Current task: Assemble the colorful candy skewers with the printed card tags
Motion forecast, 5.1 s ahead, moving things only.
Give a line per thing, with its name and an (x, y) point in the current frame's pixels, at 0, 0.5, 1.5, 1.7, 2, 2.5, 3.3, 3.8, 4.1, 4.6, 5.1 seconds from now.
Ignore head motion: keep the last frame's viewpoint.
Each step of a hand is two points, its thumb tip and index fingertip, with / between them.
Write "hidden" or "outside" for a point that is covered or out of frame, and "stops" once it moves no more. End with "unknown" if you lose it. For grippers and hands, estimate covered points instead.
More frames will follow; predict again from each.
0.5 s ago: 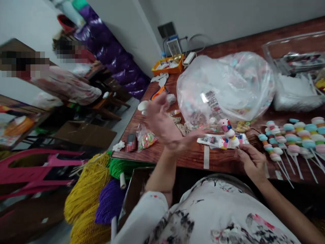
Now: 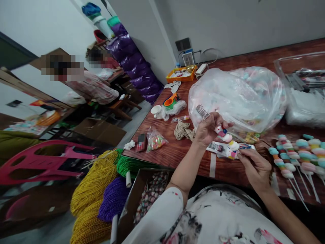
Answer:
pastel marshmallow candy skewer: (230, 142) (222, 138) (217, 139) (214, 139) (214, 141) (213, 142) (213, 145) (215, 148) (214, 150) (219, 149) (214, 146)
printed clear candy wrapper: (211, 121) (204, 122) (202, 124) (203, 125) (205, 127) (207, 134) (207, 136) stops
left hand: (213, 113)/(217, 119) (210, 116)/(211, 127) (201, 117)/(210, 127) (201, 119)/(212, 128) (204, 122)/(213, 130) (201, 120)/(207, 131) (201, 123)/(209, 132) (204, 126)/(212, 136) (203, 127)/(212, 136) (211, 135)/(215, 139) (204, 131)/(213, 135)
right hand: (240, 157)/(238, 153) (235, 151)/(230, 146) (226, 151)/(224, 150) (221, 153)/(220, 153) (221, 151)/(218, 152) (223, 152)/(218, 151) (225, 156)/(220, 153) (227, 159)/(222, 157) (225, 163)/(222, 162) (229, 158)/(227, 158) (223, 155)/(219, 153)

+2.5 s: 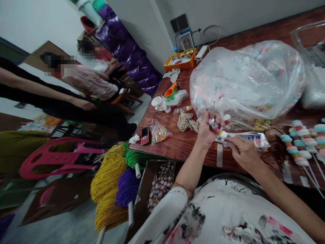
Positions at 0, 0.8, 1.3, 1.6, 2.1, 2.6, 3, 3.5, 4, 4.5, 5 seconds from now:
pastel marshmallow candy skewer: (219, 132) (220, 136) (221, 139) (221, 141) (226, 139) (221, 136) (222, 137) (219, 137) (220, 137) (225, 138) (233, 147)
printed clear candy wrapper: (213, 124) (213, 126) (214, 129) (215, 130) (216, 130) (214, 128) (214, 131) (212, 130) (213, 132) (218, 135) (231, 147)
left hand: (204, 108)/(213, 121) (205, 112)/(214, 122) (209, 115)/(217, 126) (207, 117)/(217, 126) (217, 125)/(221, 129) (209, 121)/(219, 125) (208, 118)/(217, 128) (207, 121)/(216, 128) (221, 129)/(221, 138) (239, 146)/(243, 146) (237, 150)/(234, 154)
right hand: (230, 142)/(225, 141) (232, 146)/(227, 143) (235, 149)/(229, 147) (233, 153)/(229, 153) (237, 148)/(234, 148) (230, 145)/(226, 144) (237, 144)/(231, 140) (230, 147)/(227, 146) (229, 145)/(225, 146) (238, 146)/(232, 146) (248, 145)/(243, 142)

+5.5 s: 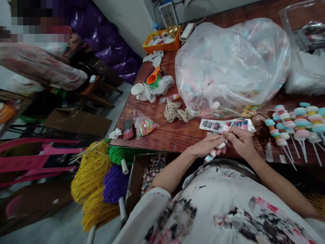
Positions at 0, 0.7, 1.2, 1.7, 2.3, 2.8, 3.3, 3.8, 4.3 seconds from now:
pastel marshmallow candy skewer: (220, 145) (221, 140) (221, 136) (221, 136) (220, 135) (222, 133) (227, 137) (217, 161) (225, 130)
printed clear candy wrapper: (214, 152) (217, 144) (219, 138) (218, 140) (219, 136) (221, 133) (228, 137) (212, 159) (224, 131)
gold twist tie: hidden hidden hidden (270, 106) (223, 131) (226, 135) (233, 138) (230, 129) (227, 120)
left hand: (227, 139)/(226, 148) (225, 155)/(220, 157) (226, 132)/(226, 137) (227, 129)/(225, 134) (225, 135)/(223, 140) (224, 131)/(223, 138) (229, 141)/(222, 146) (224, 171)/(225, 170) (226, 150)/(224, 149)
right hand: (223, 134)/(226, 141) (228, 150)/(231, 155) (266, 111)/(263, 114) (270, 104)/(268, 106) (229, 134)/(219, 129) (227, 138)/(229, 129) (228, 142)/(230, 143) (234, 167)/(229, 166) (228, 131)/(231, 136)

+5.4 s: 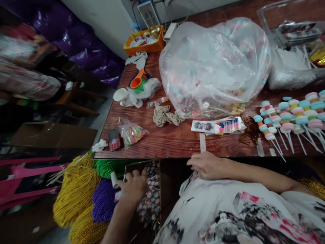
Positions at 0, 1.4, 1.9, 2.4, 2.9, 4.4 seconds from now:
stack of printed wrappers: (218, 125) (228, 126) (228, 123) (225, 121) (228, 126) (230, 135)
left hand: (150, 178)/(153, 172) (218, 135)/(219, 118) (221, 128)/(223, 116) (220, 128)/(222, 114) (220, 132)/(221, 128) (219, 135)/(223, 130)
right hand: (193, 169)/(187, 168) (246, 129)/(242, 117) (244, 132)/(242, 122) (243, 131)/(242, 120) (250, 123)/(246, 115) (248, 119)/(240, 117)

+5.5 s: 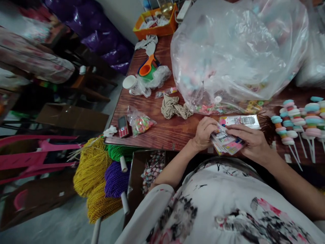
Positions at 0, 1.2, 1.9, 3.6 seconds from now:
stack of printed wrappers: (225, 140) (227, 144) (184, 127) (180, 128)
thin stack of printed wrappers: (240, 122) (240, 122) (232, 123) (234, 127)
left hand: (221, 134)/(215, 134) (218, 139)/(212, 137) (195, 130)/(191, 116) (232, 132)/(233, 131)
right hand: (233, 141)/(224, 133) (237, 139)/(231, 132) (241, 125)/(232, 119) (257, 115)/(248, 109)

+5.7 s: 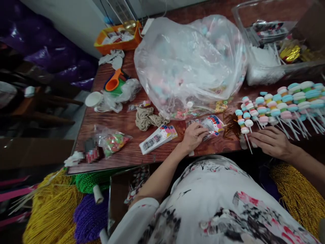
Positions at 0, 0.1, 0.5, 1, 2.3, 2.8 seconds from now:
thin stack of printed wrappers: (208, 126) (208, 126) (206, 129) (199, 132) stops
printed clear candy wrapper: hidden hidden hidden (198, 119) (207, 130) (215, 141)
left hand: (208, 134)/(209, 132) (209, 133)/(209, 132) (207, 131)/(209, 130) (200, 123)/(199, 124) (205, 133)/(204, 131) (211, 138)/(210, 137)

